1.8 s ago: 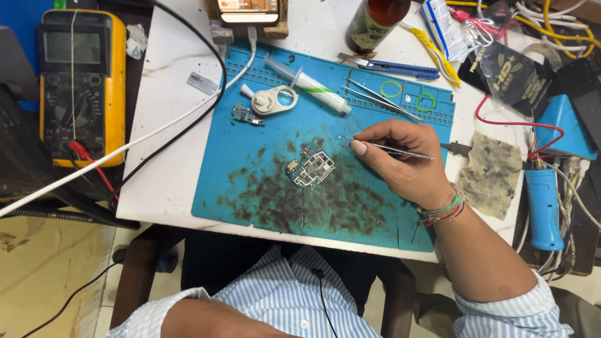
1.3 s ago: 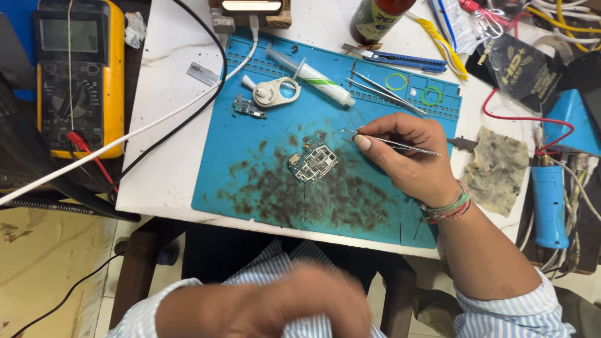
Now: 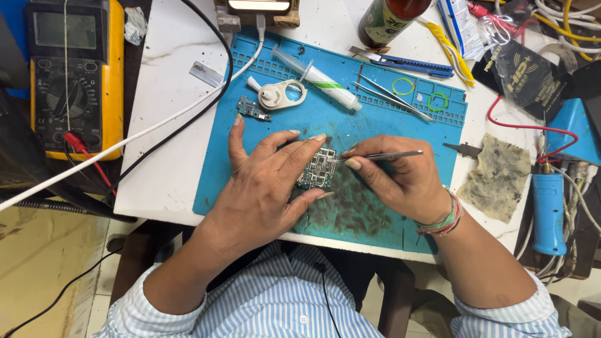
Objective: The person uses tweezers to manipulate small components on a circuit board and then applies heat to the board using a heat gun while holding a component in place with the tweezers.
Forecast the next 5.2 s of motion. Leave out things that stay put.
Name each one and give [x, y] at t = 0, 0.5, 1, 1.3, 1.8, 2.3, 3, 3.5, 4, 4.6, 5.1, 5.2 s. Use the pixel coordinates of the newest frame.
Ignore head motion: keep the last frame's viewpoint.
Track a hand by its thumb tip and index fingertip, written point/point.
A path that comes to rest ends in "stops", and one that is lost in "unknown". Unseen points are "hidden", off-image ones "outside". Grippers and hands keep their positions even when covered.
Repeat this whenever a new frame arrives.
circuit board with metal shield frames: [317, 169] [318, 169] [319, 169] [319, 169] [319, 170] [318, 172] [315, 170] [333, 167] [314, 165] [307, 169] [316, 169] [314, 169]
curved metal tweezers with perforated handle: [380, 156] [373, 162] [373, 163] [372, 162] [373, 163] [457, 141] [399, 161] [431, 155] [431, 149] [430, 154] stops
left hand: [323, 196]/[317, 136] [323, 196]/[319, 138] [323, 196]/[318, 138] [323, 196]/[319, 138] [323, 197]/[319, 139] [322, 198]/[318, 141] [318, 197]/[314, 140] [331, 195]/[333, 139] [310, 189]/[320, 143] [301, 193]/[322, 145] [308, 195]/[324, 145] [307, 195]/[322, 145]
right hand: [353, 163]/[354, 156] [344, 168]/[348, 160] [343, 169]/[348, 159] [343, 168]/[348, 160] [344, 167]/[349, 160] [434, 131]/[431, 123] [366, 155]/[363, 149] [379, 166]/[373, 155] [379, 179]/[379, 170] [378, 183]/[376, 172] stops

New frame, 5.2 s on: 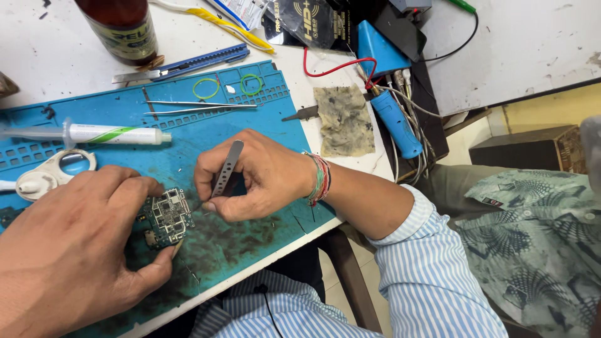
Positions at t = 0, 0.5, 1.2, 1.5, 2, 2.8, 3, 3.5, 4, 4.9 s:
circuit board with metal shield frames: [167, 218] [153, 226] [146, 231] [150, 231] [151, 230] [155, 228] [154, 228] [156, 226] [160, 226] [162, 227]
curved metal tweezers with perforated handle: [225, 173] [192, 181] [175, 219] [175, 228] [157, 192] stops
left hand: [167, 254]/[153, 194] [158, 261]/[131, 208] [154, 260]/[127, 217] [157, 261]/[133, 215] [162, 258]/[133, 208] [166, 255]/[136, 203] [164, 255]/[134, 203] [166, 253]/[134, 202] [170, 255]/[140, 202] [172, 255]/[140, 205]
right hand: [217, 211]/[214, 200] [200, 209]/[197, 200] [200, 217]/[187, 214] [200, 217]/[186, 214] [324, 195]/[340, 178] [301, 280]/[305, 256] [300, 284]/[303, 259] [302, 287]/[301, 281] [342, 239]/[351, 217] [272, 282]/[269, 278]

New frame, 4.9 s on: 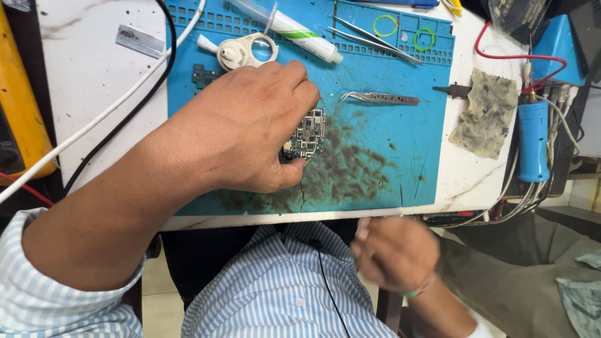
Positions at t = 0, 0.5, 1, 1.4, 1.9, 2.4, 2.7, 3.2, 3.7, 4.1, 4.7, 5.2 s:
circuit board with metal shield frames: [307, 134] [303, 135] [298, 129] [300, 124] [300, 124] [300, 124] [300, 124] [301, 124] [287, 136] [305, 148] stops
curved metal tweezers with perforated handle: [380, 98] [349, 84] [360, 106] [356, 114] [360, 117] [358, 115] [358, 109] [329, 110] [337, 121] [354, 135] [380, 119] [460, 95]
black heat gun with yellow collar: hidden hidden hidden hidden hidden hidden hidden outside outside outside outside [97, 313]
left hand: [299, 165]/[293, 105] [297, 165]/[290, 107] [292, 160]/[285, 102] [301, 198]/[300, 172] [376, 228]/[394, 207] [383, 217]/[397, 200] [383, 218]/[396, 201] [360, 244]/[377, 232] outside outside outside [94, 330]/[67, 314]
right hand: [360, 232]/[364, 227] [352, 86]/[358, 79] [347, 122]/[352, 106] [336, 127]/[337, 117] [336, 126]/[338, 116] [335, 125]/[337, 116] [333, 121]/[338, 109] [298, 142]/[311, 94] [293, 135]/[305, 86] [332, 111]/[313, 86] [339, 94]/[359, 68] [442, 47]/[474, 2]

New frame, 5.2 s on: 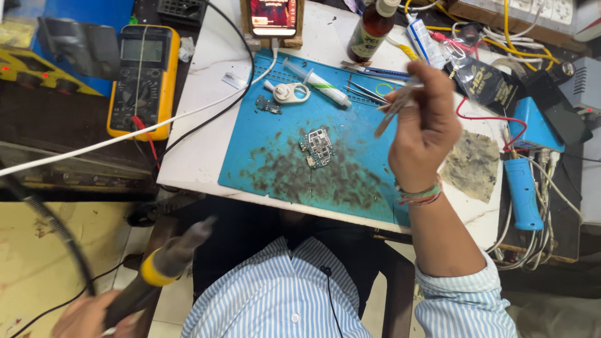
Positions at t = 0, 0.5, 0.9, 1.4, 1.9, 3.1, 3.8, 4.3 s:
circuit board with metal shield frames: [317, 148] [317, 148] [317, 148] [317, 148] [309, 147] [294, 99] stops
curved metal tweezers with perforated handle: [396, 106] [339, 157] [292, 199] [353, 208] [341, 162] [367, 146] [337, 146] [334, 137]
black heat gun with yellow collar: [150, 277] [265, 198] [288, 182] [246, 133] [265, 63] [254, 51] [236, 34] [241, 37]
left hand: [135, 306]/[123, 286] [241, 247]/[221, 217] [255, 268]/[238, 239] [189, 162]/[200, 141] [297, 37]/[283, 59] [297, 58]/[283, 74] [284, 51]/[274, 67] [290, 58]/[273, 75]
right hand: [403, 98]/[411, 74] [362, 213]/[354, 200] [275, 209]/[262, 192] [309, 193]/[327, 178] [322, 165]/[331, 144] [345, 146]/[347, 136] [328, 169]/[317, 131] [310, 167]/[319, 121]

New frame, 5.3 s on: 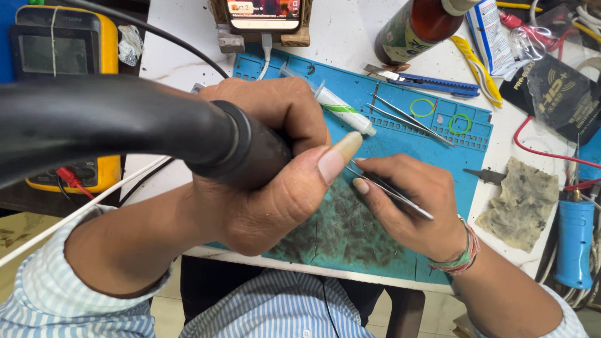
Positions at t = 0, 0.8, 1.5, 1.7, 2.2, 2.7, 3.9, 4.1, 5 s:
curved metal tweezers with perforated handle: [390, 191] [379, 205] [381, 207] [382, 208] [379, 205] [378, 206] [378, 208] [378, 207] [378, 202]
black heat gun with yellow collar: [254, 152] [257, 152] [258, 154] [255, 153] [244, 146] [254, 147] [259, 147] [257, 145] [245, 142]
left hand: [338, 152]/[308, 168] [337, 152]/[306, 169] [343, 155]/[312, 172] [342, 153]/[311, 170] [334, 142]/[303, 164] [341, 142]/[310, 167] [338, 147]/[311, 168] [336, 146]/[308, 166] [305, 122]/[283, 147]
right hand: [361, 186]/[363, 164] [357, 205]/[354, 194] [357, 208]/[358, 197] [356, 208]/[358, 196] [354, 207]/[358, 196] [355, 207]/[357, 196] [354, 208]/[357, 197] [354, 207]/[358, 197] [352, 201]/[359, 193]

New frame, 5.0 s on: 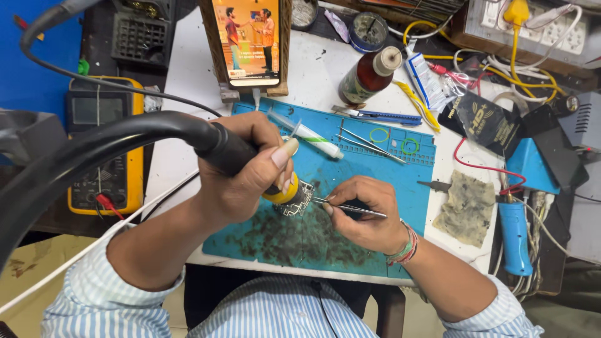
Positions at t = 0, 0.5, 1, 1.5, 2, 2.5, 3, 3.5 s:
black heat gun with yellow collar: [249, 164] [248, 164] [243, 161] [235, 161] [231, 161] stops
left hand: [285, 150]/[273, 167] [283, 151]/[271, 165] [279, 145]/[266, 161] [263, 145]/[253, 164] stops
right hand: [331, 209]/[335, 202] [331, 201]/[338, 197] [336, 200]/[345, 192] [332, 201]/[338, 195] [327, 206]/[333, 200] stops

